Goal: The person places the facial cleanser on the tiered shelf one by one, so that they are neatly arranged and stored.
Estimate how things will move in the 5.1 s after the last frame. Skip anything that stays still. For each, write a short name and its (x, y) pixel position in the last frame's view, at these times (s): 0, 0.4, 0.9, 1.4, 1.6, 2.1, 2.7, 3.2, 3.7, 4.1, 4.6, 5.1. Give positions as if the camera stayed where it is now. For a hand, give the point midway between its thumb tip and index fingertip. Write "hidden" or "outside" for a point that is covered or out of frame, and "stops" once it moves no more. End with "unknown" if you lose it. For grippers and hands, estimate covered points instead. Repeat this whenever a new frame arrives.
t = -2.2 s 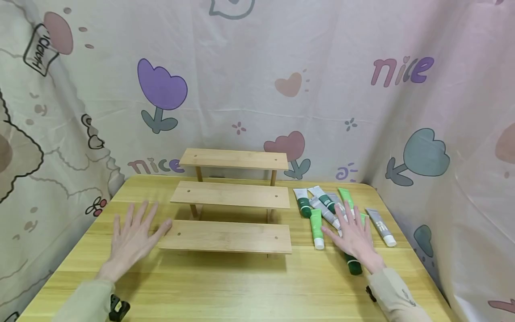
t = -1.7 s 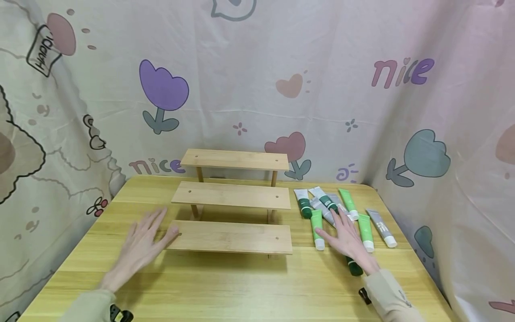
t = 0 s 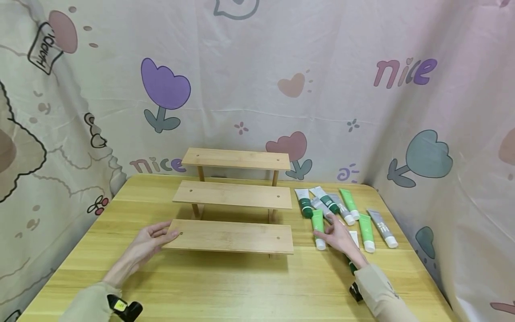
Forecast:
light green cleanser tube: (319, 229) (319, 229) (320, 229) (322, 225) (321, 223) (317, 211) (309, 193) (296, 178) (275, 161) (259, 151) (239, 141) (229, 136)
right hand: (317, 225) (317, 226) (319, 227) (321, 227) (320, 227) (316, 215) (306, 202) (291, 187) (270, 169) (252, 159) (232, 148) (222, 144)

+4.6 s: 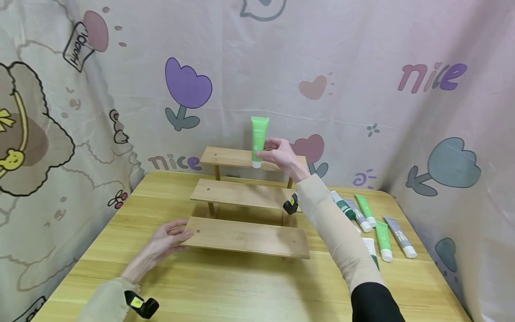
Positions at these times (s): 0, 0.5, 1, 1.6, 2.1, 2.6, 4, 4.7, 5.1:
light green cleanser tube: (258, 141) (248, 137) (240, 136) (233, 137) stops
right hand: (251, 149) (240, 144) (233, 143) (226, 144) (225, 144) (225, 144) (323, 204) (318, 213) (315, 214)

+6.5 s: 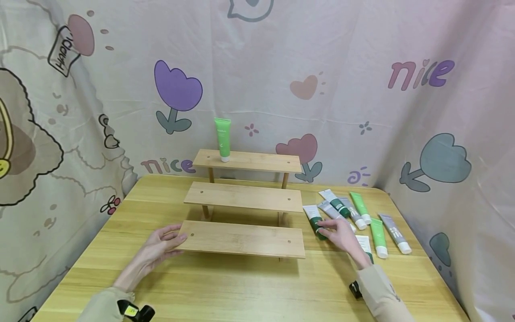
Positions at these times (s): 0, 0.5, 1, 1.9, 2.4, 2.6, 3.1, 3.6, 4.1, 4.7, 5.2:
white and dark green cleanser tube: (315, 221) (317, 226) (318, 231) (319, 231) (318, 229) (319, 227) (321, 219) (321, 211) (320, 199) (310, 183) (298, 172)
right hand: (314, 229) (317, 230) (316, 230) (315, 233) (316, 231) (316, 229) (317, 222) (316, 213) (314, 201) (305, 183) (294, 173)

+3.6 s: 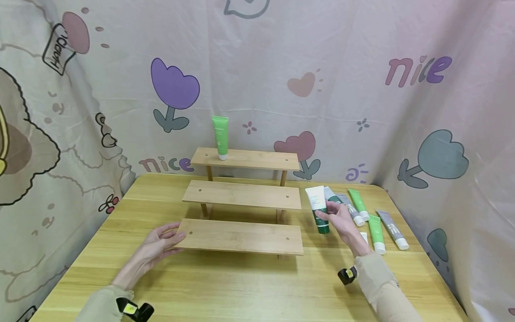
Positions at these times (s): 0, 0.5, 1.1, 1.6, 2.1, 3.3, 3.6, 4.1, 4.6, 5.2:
white and dark green cleanser tube: (319, 208) (318, 196) (308, 181) (296, 170) (283, 160) (263, 145) (259, 143) (255, 142) stops
right hand: (314, 211) (312, 198) (303, 181) (292, 170) (278, 161) (257, 144) (254, 143) (250, 141) (247, 140) (256, 144)

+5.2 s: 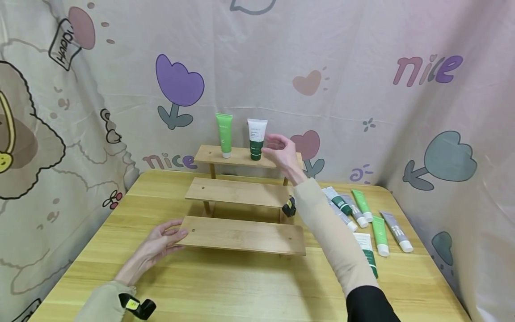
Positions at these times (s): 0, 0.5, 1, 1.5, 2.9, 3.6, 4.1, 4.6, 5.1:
silver gray cleanser tube: (342, 216) (342, 216) (342, 216) (342, 216) (342, 216) (340, 216) (338, 218) (335, 219) (332, 230)
right hand: (260, 143) (295, 176) (346, 226) (355, 236) (344, 227) (342, 229) (340, 229) (335, 230) (335, 237)

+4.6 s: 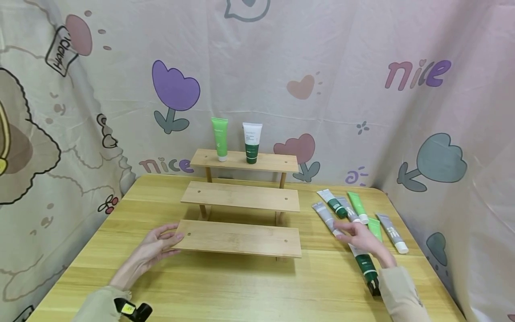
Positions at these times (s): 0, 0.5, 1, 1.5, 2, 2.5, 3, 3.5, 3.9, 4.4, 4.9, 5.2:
silver gray cleanser tube: (327, 219) (325, 230) (325, 230) (325, 230) (324, 230) (324, 227) (324, 220) (324, 210) (323, 204) (318, 195) (314, 180) (312, 173)
right hand: (330, 232) (331, 239) (330, 232) (328, 236) (326, 238) (327, 236) (325, 229) (323, 218) (321, 213) (314, 202) (309, 188) (307, 180)

